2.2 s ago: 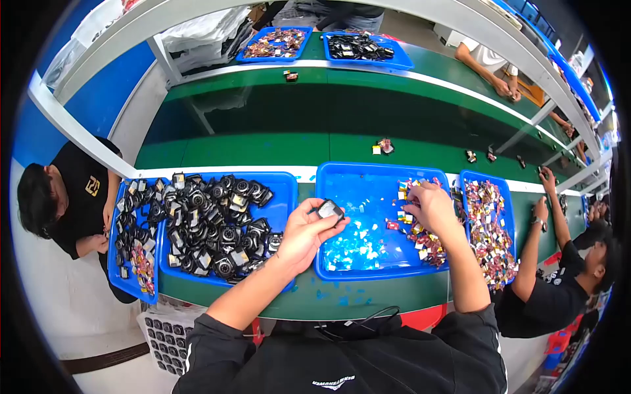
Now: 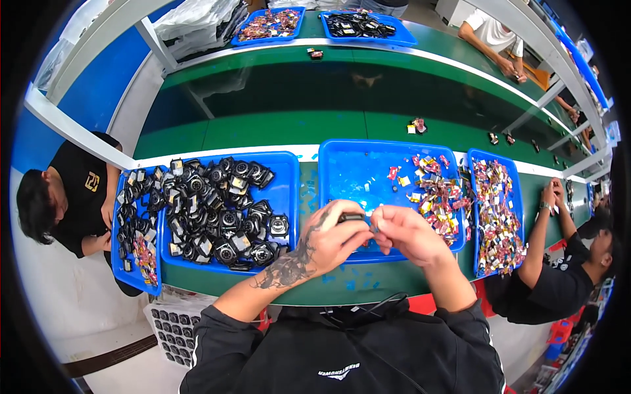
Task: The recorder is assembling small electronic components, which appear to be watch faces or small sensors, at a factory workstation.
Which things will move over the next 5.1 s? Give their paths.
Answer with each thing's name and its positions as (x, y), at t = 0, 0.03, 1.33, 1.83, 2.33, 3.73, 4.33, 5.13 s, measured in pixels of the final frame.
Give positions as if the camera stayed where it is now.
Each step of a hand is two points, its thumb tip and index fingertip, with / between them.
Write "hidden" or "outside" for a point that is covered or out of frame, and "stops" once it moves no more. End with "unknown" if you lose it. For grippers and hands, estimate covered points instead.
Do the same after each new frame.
black watch housing: (351, 217) (350, 213) (348, 202) (351, 205) (344, 202) (337, 209) (357, 118) (381, 115)
red circuit board with battery: (374, 228) (371, 229) (349, 222) (353, 225) (358, 220) (332, 211) (352, 116) (378, 112)
left hand: (366, 234)/(364, 227) (365, 232)/(364, 225) (355, 222)/(360, 188) (353, 222)/(358, 190) (350, 221)/(365, 206) (352, 215)/(346, 182) (285, 234)/(282, 217) (352, 227)/(349, 203)
right hand: (378, 220)/(374, 231) (376, 217)/(373, 227) (359, 213)/(361, 207) (359, 217)/(375, 206) (373, 223)/(372, 213) (356, 215)/(361, 197) (355, 119)/(364, 108) (351, 213)/(346, 211)

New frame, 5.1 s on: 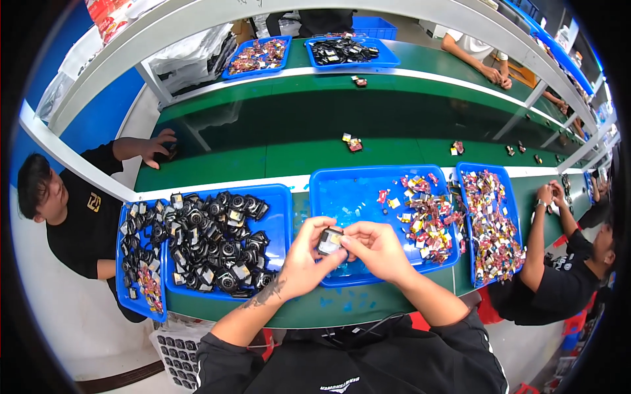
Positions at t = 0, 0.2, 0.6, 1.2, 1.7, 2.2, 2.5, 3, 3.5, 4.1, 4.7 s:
black watch housing: (329, 241) (326, 239) (318, 227) (338, 228) (335, 221) (341, 233) (336, 229) (331, 218) (343, 227) (350, 234) (339, 222)
red circuit board with battery: hidden hidden hidden (359, 241) (354, 220) (361, 246) (350, 247) (350, 231) (346, 248) (349, 253) (347, 242)
left hand: (343, 251)/(338, 228) (330, 241)/(329, 230) (321, 232)/(324, 213) (353, 248)/(353, 240) (351, 246)/(352, 230) (355, 255)/(354, 247) (349, 246)/(353, 243) (332, 236)/(341, 210) (340, 243)/(345, 217) (343, 248)/(351, 223) (335, 241)/(340, 213)
right hand: (342, 238)/(338, 236) (359, 232)/(360, 223) (390, 214)/(387, 208) (359, 234)/(363, 230) (373, 232)/(372, 232) (364, 240)/(365, 238) (369, 238)/(362, 225) (362, 239)/(358, 228) (347, 238)/(346, 233) (345, 241)/(358, 240) (352, 247)/(354, 237)

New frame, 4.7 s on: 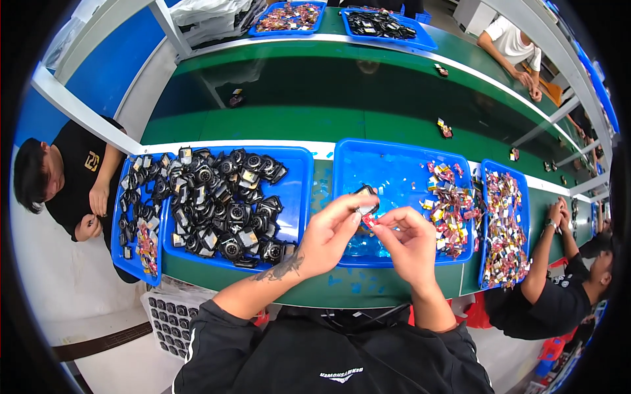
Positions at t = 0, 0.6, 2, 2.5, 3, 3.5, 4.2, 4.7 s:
black watch housing: (366, 199) (361, 216) (363, 207) (368, 118) (399, 120) stops
black watch housing: hidden hidden hidden hidden (274, 175) (265, 184) (343, 188) (369, 200)
red circuit board with battery: (370, 222) (372, 229) (365, 218) (364, 115) (397, 117) stops
left hand: (359, 219)/(369, 190) (360, 234)/(370, 223) (361, 223)/(351, 184) outside unknown
right hand: (375, 228)/(379, 218) (378, 232)/(383, 220) (372, 211)/(379, 182) (373, 118)/(381, 102) (268, 163)/(268, 143) (277, 176)/(271, 194) (448, 188)/(450, 185) (397, 222)/(399, 217)

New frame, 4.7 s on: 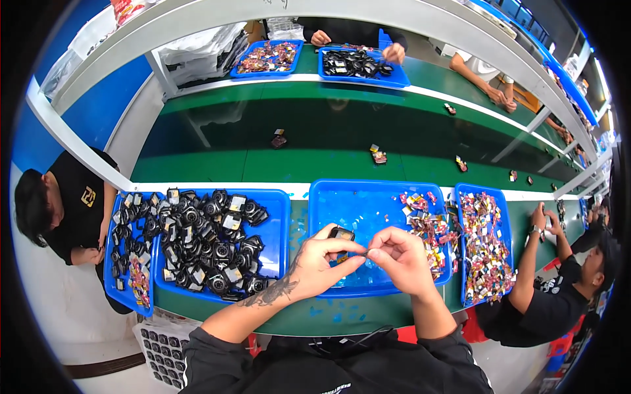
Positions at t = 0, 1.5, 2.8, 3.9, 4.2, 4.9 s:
black watch housing: (341, 235) (321, 241) (342, 237) (346, 240) (352, 245) (335, 235)
red circuit board with battery: (366, 253) (346, 253) (343, 252) hidden hidden (342, 252)
left hand: (362, 262)/(360, 249) (339, 255)/(340, 250) (336, 255)/(340, 232) (340, 259)/(346, 233) (342, 263)/(350, 237) (328, 248)/(329, 219)
right hand: (368, 254)/(370, 249) (353, 254)/(348, 240) (343, 248)/(343, 242) (343, 246)/(346, 247) (346, 253)/(358, 258) (352, 259)/(354, 248)

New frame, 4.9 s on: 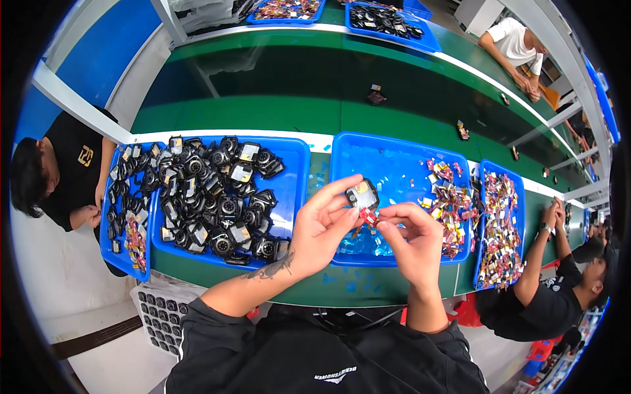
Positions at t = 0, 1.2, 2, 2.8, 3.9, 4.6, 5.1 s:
black watch housing: (362, 195) (371, 209) (363, 209) (379, 113) (425, 111) stops
black watch housing: hidden hidden hidden hidden (354, 205) (347, 209) (343, 220)
red circuit board with battery: (368, 216) (372, 211) (361, 209) (377, 110) (425, 109) stops
left hand: (356, 210)/(359, 177) (366, 229)/(373, 216) (366, 223)/(366, 183) (252, 171)/(251, 155) (357, 207)/(356, 186) (367, 221)/(368, 218) (376, 240)/(375, 207)
right hand: (379, 224)/(383, 213) (378, 224)/(387, 214) (374, 220)/(386, 199) (372, 118)/(383, 106) (441, 164)/(444, 163) (391, 220)/(390, 204) (386, 221)/(391, 208)

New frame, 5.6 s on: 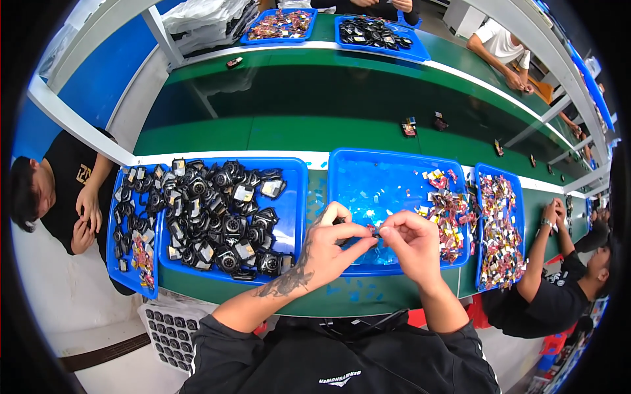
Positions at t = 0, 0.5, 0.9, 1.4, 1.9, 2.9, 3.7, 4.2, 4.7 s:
black watch housing: (340, 236) (339, 233) (340, 216) (362, 216) (365, 213) (361, 210) (363, 222) (368, 221) (368, 225)
red circuit board with battery: (375, 231) (371, 228) (394, 207) (367, 220) (363, 226) (367, 228) (375, 235) (377, 232) (365, 235)
left hand: (371, 243)/(368, 233) (370, 239)/(369, 232) (349, 217)/(347, 195) (359, 227)/(362, 202) (361, 230)/(367, 203) (353, 224)/(361, 202) (361, 239)/(367, 227) (363, 243)/(375, 221) (361, 238)/(365, 206)
right hand: (381, 230)/(383, 227) (392, 203)/(392, 199) (395, 212)/(394, 205) (372, 222)/(368, 213) (368, 224)/(368, 217) (376, 235)/(381, 225) (382, 233)/(383, 226) (375, 235)/(388, 227) (368, 234)/(382, 221)

